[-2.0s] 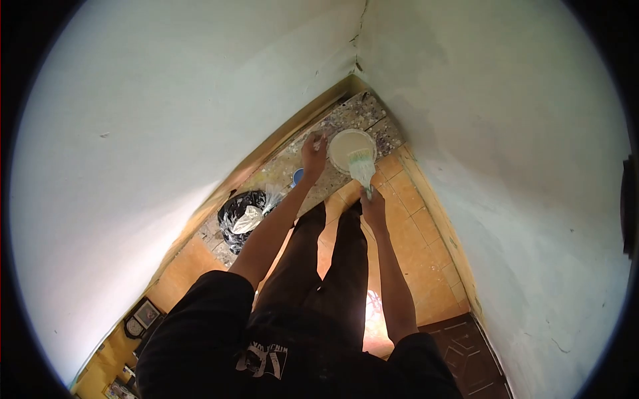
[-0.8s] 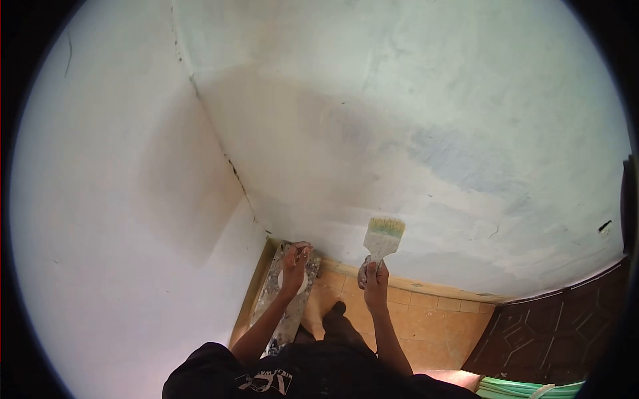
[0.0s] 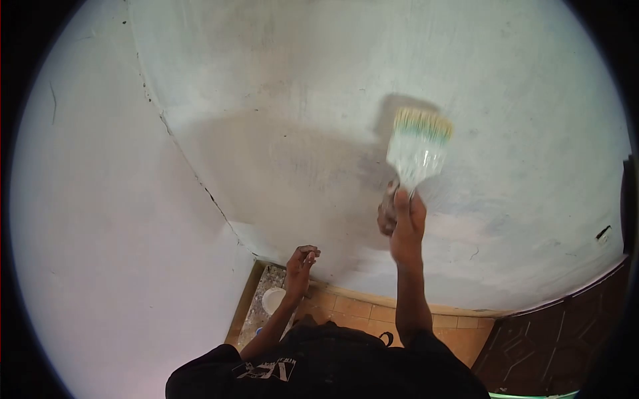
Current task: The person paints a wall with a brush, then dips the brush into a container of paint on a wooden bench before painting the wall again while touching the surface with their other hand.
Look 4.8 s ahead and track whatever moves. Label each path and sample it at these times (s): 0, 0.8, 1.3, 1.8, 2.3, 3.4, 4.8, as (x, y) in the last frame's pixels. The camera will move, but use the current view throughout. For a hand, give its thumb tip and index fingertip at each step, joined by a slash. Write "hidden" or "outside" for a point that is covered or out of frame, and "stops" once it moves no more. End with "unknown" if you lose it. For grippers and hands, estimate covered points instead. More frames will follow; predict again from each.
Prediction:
wide paint brush: (416, 157) (396, 168) (389, 178) (387, 183) (363, 171) (429, 153) (420, 180)
left hand: (313, 254)/(316, 250) (317, 240)/(320, 239) (310, 248)/(313, 247) (317, 236)/(321, 234) (304, 243)/(308, 242) (312, 248)/(317, 248) (322, 255)/(327, 241)
right hand: (403, 185)/(386, 194) (387, 194)/(371, 206) (383, 201)/(367, 214) (382, 203)/(364, 218) (356, 192)/(344, 210) (419, 182)/(399, 197) (409, 204)/(390, 217)

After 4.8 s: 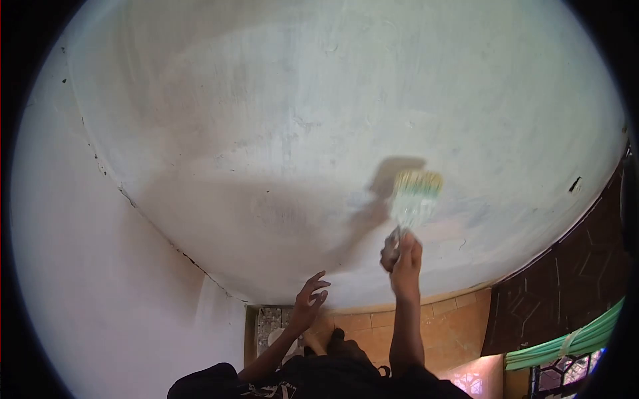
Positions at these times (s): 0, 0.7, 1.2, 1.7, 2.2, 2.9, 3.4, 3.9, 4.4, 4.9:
wide paint brush: (413, 205) (355, 234) (351, 240) (415, 214) (434, 212) (449, 185) (455, 170) (449, 165) (439, 174) (431, 180)
left hand: (326, 293)/(326, 279) (308, 280)/(304, 260) (312, 285)/(305, 260) (329, 283)/(319, 259) (341, 277)/(332, 260) (346, 270)/(324, 251) (359, 265)/(351, 243) (360, 254)/(372, 238) (358, 268)/(368, 245) (344, 281)/(334, 255)
right hand: (408, 230)/(392, 246) (354, 252)/(346, 269) (353, 259)/(346, 275) (415, 238)/(403, 254) (435, 232)/(424, 249) (449, 215)/(436, 232) (454, 198)/(436, 218) (448, 192)/(433, 215) (437, 203)/(421, 223) (429, 206)/(415, 226)

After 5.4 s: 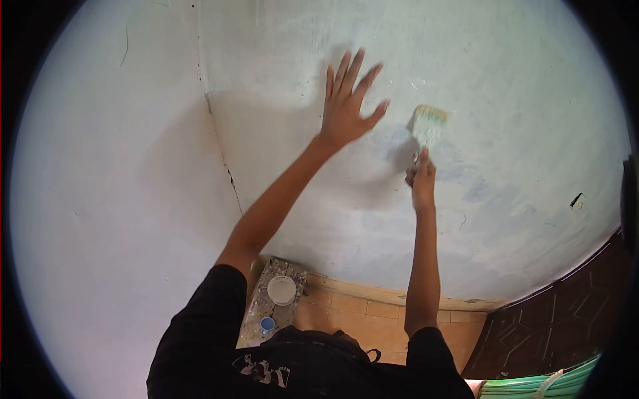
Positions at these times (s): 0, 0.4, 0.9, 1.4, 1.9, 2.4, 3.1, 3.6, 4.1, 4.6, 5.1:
wide paint brush: (427, 131) (434, 105) (431, 108) (427, 108) (422, 103) (397, 99) (384, 129) (403, 112) (434, 114) (444, 124) (444, 127)
left hand: (386, 102)/(381, 66) (424, 24)/outside (426, 28)/(430, 3) (425, 27)/(433, 4) (416, 24)/(430, 6) (409, 25)/(422, 7) (396, 22)/(407, 3) (400, 26)/(408, 6) (400, 28)/(407, 7) (401, 27)/(408, 6) (406, 29)/(414, 10)
right hand: (426, 149)/(415, 163) (433, 126)/(421, 140) (429, 127)/(417, 143) (426, 128)/(416, 144) (419, 124)/(410, 141) (396, 118)/(389, 135) (383, 148)/(376, 166) (404, 132)/(396, 151) (433, 135)/(421, 148) (440, 146)/(427, 159) (444, 147)/(432, 160)

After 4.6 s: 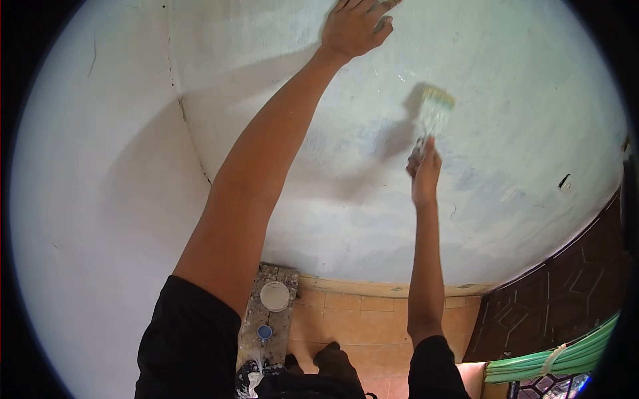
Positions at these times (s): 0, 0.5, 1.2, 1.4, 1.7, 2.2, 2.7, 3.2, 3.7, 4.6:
wide paint brush: (434, 116) (434, 118) (430, 142) (440, 124) (439, 143) (424, 157) (408, 180) (403, 176) (378, 187) (351, 151)
left hand: (389, 17)/outside (394, 18)/outside (435, 17)/outside (432, 15)/outside (434, 40)/(438, 16) (386, 220)/(386, 200) (365, 227)/(364, 214) (367, 220)/(367, 206) (363, 227)/(363, 213) (349, 252)/(345, 236)
right hand: (432, 138)/(419, 153) (435, 139)/(424, 153) (432, 160)/(419, 173) (440, 144)/(427, 156) (438, 162)/(426, 176) (427, 174)/(416, 190) (410, 194)/(402, 209) (404, 190)/(395, 205) (379, 201)/(372, 215) (353, 169)/(348, 179)

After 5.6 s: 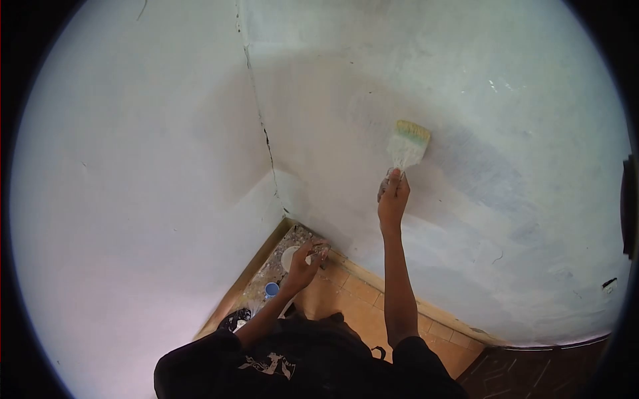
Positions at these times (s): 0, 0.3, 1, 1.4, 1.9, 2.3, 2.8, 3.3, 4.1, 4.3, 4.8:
wide paint brush: (406, 150) (361, 209) (318, 249) (294, 259) stops
left hand: (324, 251)/(325, 241) (306, 248)/(307, 240) (282, 251)/(279, 247) (281, 263)/(278, 257) stops
right hand: (396, 172)/(386, 184) (357, 224)/(349, 233) (317, 258)/(315, 265) (299, 263)/(307, 263) (294, 259)/(298, 254) stops

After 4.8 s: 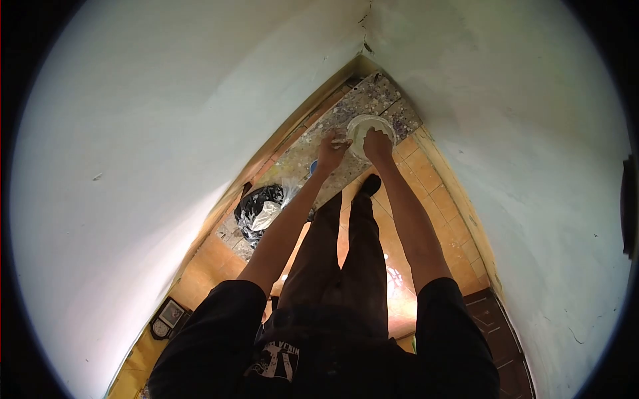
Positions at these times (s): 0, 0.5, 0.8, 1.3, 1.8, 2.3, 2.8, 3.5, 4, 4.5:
wide paint brush: (364, 135) (367, 136) (376, 145) (382, 150) (379, 151) (383, 150) (413, 156) (512, 253) hidden hidden
left hand: (351, 141)/(345, 131) (350, 140)/(344, 131) (351, 142)/(344, 133) (352, 141)/(345, 133) (351, 142)/(344, 132) (349, 145)/(342, 133) (357, 147)/(352, 138) (411, 229)/(416, 208) (423, 257)/(433, 239) (418, 254)/(426, 234)
right hand: (366, 138)/(373, 133) (368, 139)/(375, 136) (382, 159)/(394, 160) (386, 169)/(393, 168) (384, 170)/(392, 165) (384, 173)/(391, 167) (410, 185)/(403, 194) (480, 271)/(466, 265) unknown

